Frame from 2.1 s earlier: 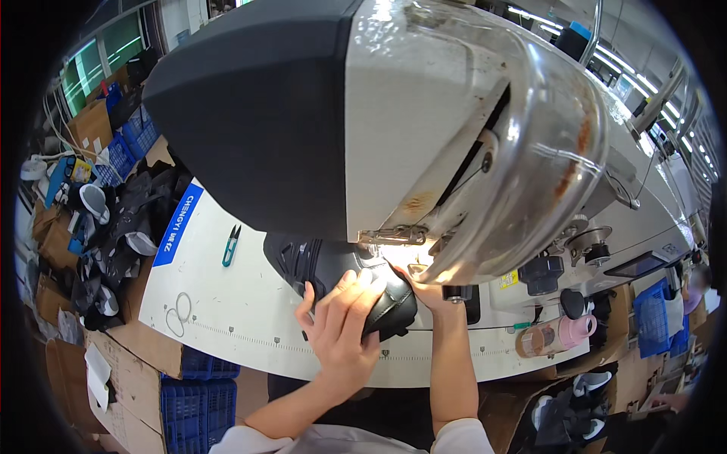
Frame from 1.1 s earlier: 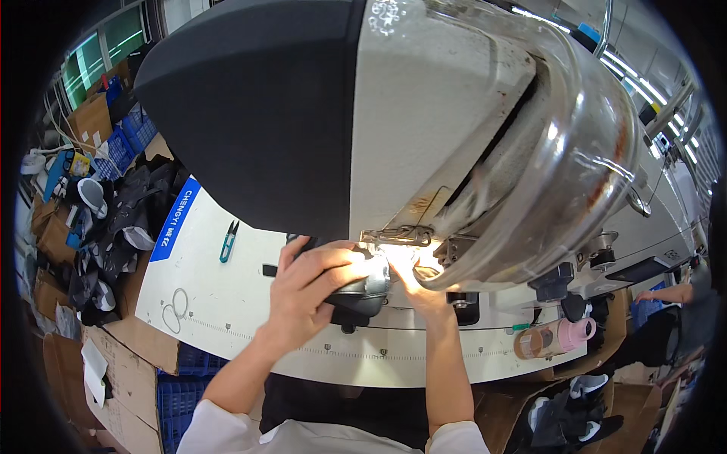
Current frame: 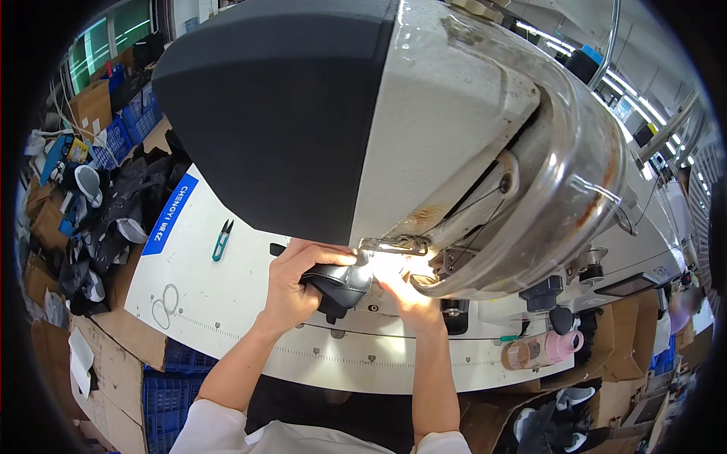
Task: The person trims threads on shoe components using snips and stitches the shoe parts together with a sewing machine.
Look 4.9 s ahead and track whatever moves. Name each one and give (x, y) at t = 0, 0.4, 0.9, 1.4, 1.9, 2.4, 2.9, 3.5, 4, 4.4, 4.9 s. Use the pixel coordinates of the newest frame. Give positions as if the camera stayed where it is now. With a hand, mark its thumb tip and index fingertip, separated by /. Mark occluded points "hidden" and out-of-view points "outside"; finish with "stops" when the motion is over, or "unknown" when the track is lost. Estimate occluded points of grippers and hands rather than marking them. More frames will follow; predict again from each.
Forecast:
black shoe upper: (338, 281) (340, 276) (338, 270) (336, 271) (331, 273) (338, 282) (337, 284) (341, 276) (340, 271) (337, 268) (333, 261)
left hand: (326, 277)/(347, 261) (322, 273)/(346, 251) (322, 268)/(338, 246) (317, 268)/(332, 244) (313, 283)/(336, 253) (320, 280)/(343, 259) (330, 275)/(345, 258) (329, 270)/(341, 252) (322, 264)/(334, 237) (319, 260)/(330, 240) (309, 253)/(325, 224)
right hand: (380, 275)/(377, 268) (380, 271)/(377, 269) (386, 269)/(381, 270) (378, 273)/(381, 270) (382, 268)/(382, 261) (377, 280)/(371, 264) (373, 281)/(371, 268) (377, 273)/(375, 264) (377, 267)/(374, 274) (378, 268)/(386, 259) (387, 270)/(406, 249)

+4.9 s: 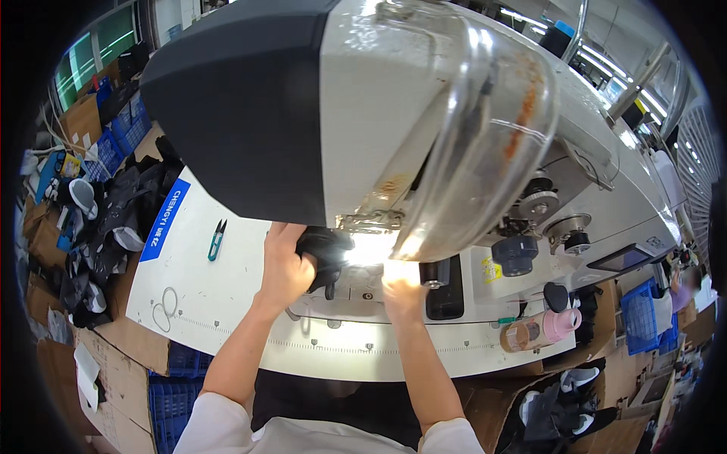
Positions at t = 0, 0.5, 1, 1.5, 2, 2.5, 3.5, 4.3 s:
black shoe upper: (324, 252) (220, 257) (329, 328) (330, 318) (328, 322) (337, 317) (330, 322) (331, 345)
teal thread snips: (216, 241) (216, 241) (216, 241) (216, 241) (216, 241) (216, 241) (216, 233) (250, 373)
left hand: (300, 245)/(314, 216) (156, 219)/(140, 179) (323, 243)/(324, 250) (333, 240)/(332, 217) (336, 232)/(342, 212) (330, 222)/(336, 210) (223, 229)/(219, 218) (254, 381)/(250, 370)
right hand: (379, 258)/(396, 236) (253, 320)/(251, 307) (352, 299)/(358, 300) (354, 284)/(362, 274) (355, 282)/(358, 281) (363, 281)/(368, 284) (324, 331)/(355, 317) (306, 387)/(304, 387)

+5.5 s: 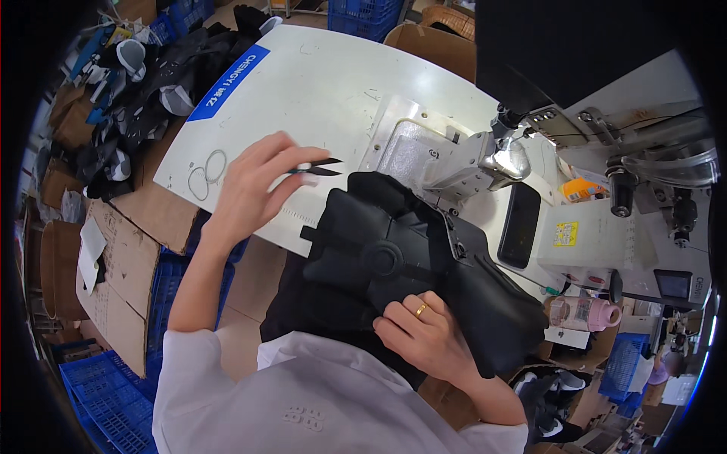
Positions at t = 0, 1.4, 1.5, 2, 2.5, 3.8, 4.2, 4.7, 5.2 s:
black shoe upper: (423, 267) (407, 268) (408, 273) (418, 267) (414, 266) hidden hidden (616, 328) (616, 328)
black shoe upper: (176, 77) (176, 77) (176, 77) (176, 77) (176, 77) (157, 91) (128, 76) (412, 256) (453, 223)
teal thread snips: (309, 168) (358, 156) (362, 149) (411, 241) hidden (300, 127) stops
left hand: (303, 183)/(319, 157) (347, 166)/(375, 152) (346, 159)/(369, 140) (401, 254)/(414, 233) (387, 281)/(407, 263) (169, 78)/(168, 77) (99, 134)/(102, 97) (428, 112)/(438, 125) (457, 125)/(460, 119)
right hand: (386, 329)/(385, 326) (383, 327)/(375, 317) (398, 334)/(391, 320) (441, 314)/(466, 318) (451, 311)/(511, 304) unknown

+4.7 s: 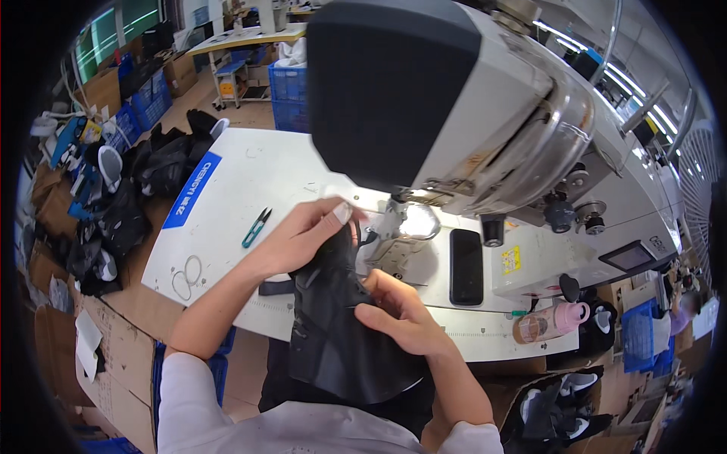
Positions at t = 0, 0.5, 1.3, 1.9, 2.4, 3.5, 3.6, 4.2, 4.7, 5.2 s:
black shoe upper: (341, 323) (380, 290) (370, 285) (375, 280) (385, 285) (368, 269) (365, 266) (354, 263) (351, 259) (388, 263)
left hand: (340, 207)/(354, 212) (376, 204)/(378, 197) (367, 209)/(375, 201) unknown
right hand: (360, 313)/(360, 305) (402, 272)/(398, 260) (388, 275)/(392, 255) (395, 264)/(399, 257) (412, 271)/(421, 261) (391, 253)/(404, 257) (390, 248)/(397, 251) (384, 270)/(401, 258) (374, 260)/(395, 254) (418, 263)/(418, 255)

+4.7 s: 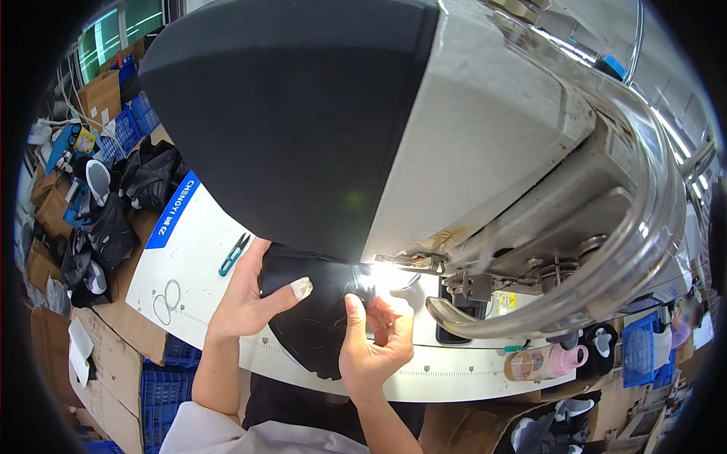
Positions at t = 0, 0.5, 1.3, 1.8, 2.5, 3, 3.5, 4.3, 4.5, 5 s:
black shoe upper: (316, 309) (351, 321) (335, 318) (313, 309) (306, 296) (329, 310) (333, 329) (337, 326) (335, 328) (341, 335)
left hand: (302, 289)/(297, 228) (365, 356)/(333, 322) (321, 300)/(311, 269) (309, 260)/(316, 240) (304, 216)/(313, 202) (311, 255)/(317, 233) (364, 283)/(347, 262) (356, 271)/(346, 257) (351, 269)/(342, 254) (368, 305)/(345, 280)
right hand: (347, 304)/(370, 298) (398, 304)/(400, 295) (369, 298)/(390, 283) (357, 292)/(391, 279) (351, 302)/(389, 286) (377, 305)/(386, 300) (361, 312)/(367, 310) (365, 308)/(369, 302) (373, 312)/(377, 303) (374, 341)/(356, 377)

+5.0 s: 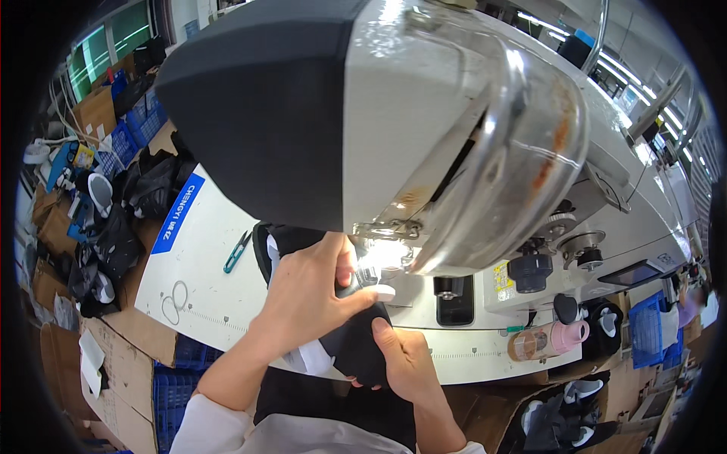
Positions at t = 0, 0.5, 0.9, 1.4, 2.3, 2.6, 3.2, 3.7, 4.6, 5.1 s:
black shoe upper: (341, 318) (344, 318) (342, 312) (343, 304) (342, 298) (350, 287) (246, 281) (299, 325) (324, 293) (318, 298)
left hand: (365, 288)/(342, 264) (356, 278)/(343, 261) (352, 271)/(337, 256) (354, 260)/(348, 241) (339, 253)/(336, 246) (324, 327)/(335, 287) (161, 261)/(157, 244) (272, 292)/(274, 273) (330, 223)/(335, 211) (345, 264)/(323, 262)
right hand: (374, 323)/(359, 360) (381, 319)/(364, 353) (379, 310)/(361, 347) (384, 304)/(358, 319) (383, 286)/(357, 303) (390, 281)/(356, 296) (257, 333)/(278, 319) (303, 359)/(319, 349) (354, 292)/(362, 290) (339, 298)/(353, 306)

